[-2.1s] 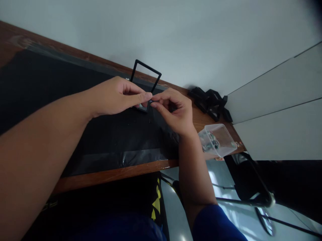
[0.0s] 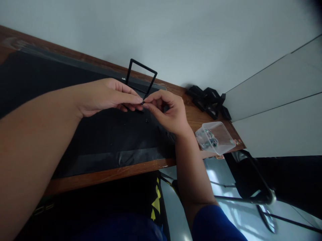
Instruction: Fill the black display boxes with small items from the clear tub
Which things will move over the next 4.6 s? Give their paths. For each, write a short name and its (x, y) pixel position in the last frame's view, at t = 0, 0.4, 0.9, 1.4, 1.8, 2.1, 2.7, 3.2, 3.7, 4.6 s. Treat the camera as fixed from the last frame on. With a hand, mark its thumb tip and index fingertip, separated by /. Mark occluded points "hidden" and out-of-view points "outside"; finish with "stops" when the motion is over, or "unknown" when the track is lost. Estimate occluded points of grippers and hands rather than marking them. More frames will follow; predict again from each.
right hand: (141, 105)/(143, 103) (137, 110)/(141, 105) (141, 105)/(140, 99) (142, 105)/(140, 102) (142, 106)/(140, 105) (142, 106)/(140, 105) (138, 106)/(143, 97) (140, 103)/(143, 100) (142, 103)/(143, 101) (141, 105)/(146, 104)

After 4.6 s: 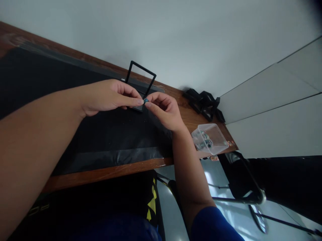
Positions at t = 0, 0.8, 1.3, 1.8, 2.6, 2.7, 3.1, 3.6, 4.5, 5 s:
small teal gem jewelry piece: (145, 101) (145, 101) (144, 100) (144, 103) (144, 101) (145, 104) (140, 105) (140, 106) (139, 105) (137, 104)
left hand: (145, 105)/(140, 107) (145, 106)/(139, 107) (144, 103)/(139, 106) (145, 107)/(141, 109) (134, 90)/(132, 90) (133, 93)/(128, 90) (132, 101)/(126, 96) (130, 103)/(129, 97) (130, 104)/(128, 99) (124, 100)/(125, 99)
right hand: (141, 105)/(145, 104) (141, 103)/(143, 103) (140, 102)/(144, 103) (141, 105)/(145, 105) (141, 97)/(148, 105) (140, 97)/(148, 106) (139, 101)/(142, 105) (140, 108)/(140, 107) (138, 107)/(140, 106) (136, 106)/(139, 105)

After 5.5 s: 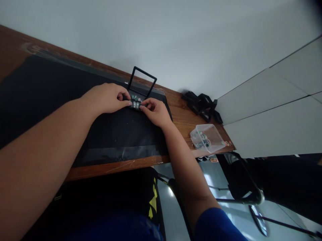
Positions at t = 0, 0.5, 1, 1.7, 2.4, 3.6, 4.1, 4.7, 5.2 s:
right hand: (139, 107)/(141, 107) (137, 107)/(141, 107) (138, 108)/(140, 106) (139, 108)/(140, 107) (138, 107)/(138, 107) (138, 107)/(136, 105) (138, 106)/(138, 95) (142, 108)/(138, 105) (152, 96)/(152, 98)

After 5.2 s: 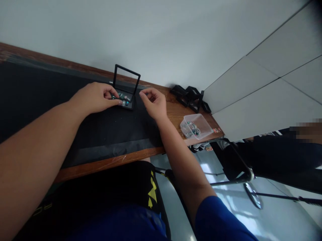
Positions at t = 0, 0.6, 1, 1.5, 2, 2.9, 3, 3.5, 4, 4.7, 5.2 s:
left hand: (121, 102)/(116, 99) (118, 94)/(115, 94) (117, 93)/(115, 93) (105, 83)/(103, 79) unknown
right hand: (138, 93)/(139, 95) (190, 124)/(193, 126) (187, 125)/(188, 126) (192, 113)/(193, 116) (128, 103)/(131, 102) (127, 104)/(129, 103) (127, 104)/(128, 103) (126, 105)/(127, 103) (139, 82)/(141, 78) (139, 74)/(132, 89) (138, 75)/(131, 92)

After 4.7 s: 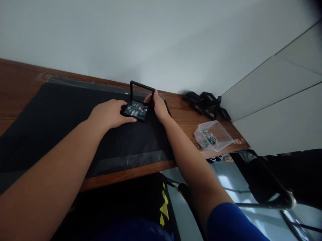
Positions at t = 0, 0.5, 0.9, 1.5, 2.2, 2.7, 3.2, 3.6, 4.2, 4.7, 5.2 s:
black hinged display box: (138, 105) (138, 107) (137, 106) (137, 107) (135, 112) (135, 111) (133, 112) (133, 112) (136, 109) stops
left hand: (136, 119)/(126, 105) (132, 113)/(125, 105) (134, 115)/(125, 105) (136, 113)/(125, 104) (130, 123)/(125, 101) (134, 120)/(128, 106) (141, 120)/(129, 106) (143, 118)/(129, 107) (141, 119)/(128, 105) (141, 119)/(129, 107) (139, 115)/(129, 108)
right hand: (152, 85)/(144, 100) (151, 86)/(144, 102) (151, 88)/(144, 101) (154, 87)/(144, 101) (138, 110)/(138, 97) (138, 125)/(135, 101) (140, 110)/(135, 103) (140, 111)/(135, 103) (140, 101)/(145, 92) (134, 112)/(138, 99) (135, 109)/(138, 101)

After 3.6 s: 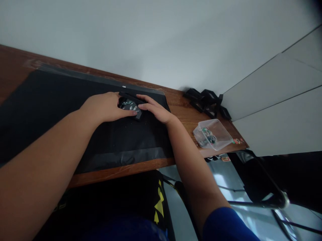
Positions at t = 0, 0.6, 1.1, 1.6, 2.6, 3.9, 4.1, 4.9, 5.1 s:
left hand: (140, 113)/(127, 101) (138, 114)/(125, 99) (139, 114)/(127, 101) (136, 110)/(127, 102) (125, 103)/(122, 97) (127, 101)/(122, 98) stops
right hand: (137, 106)/(133, 97) (138, 95)/(144, 85) (132, 106)/(136, 93) (133, 103)/(136, 95) (133, 106)/(136, 96) (142, 103)/(139, 97) (142, 102)/(139, 96) (144, 104)/(136, 99) (144, 100)/(139, 98)

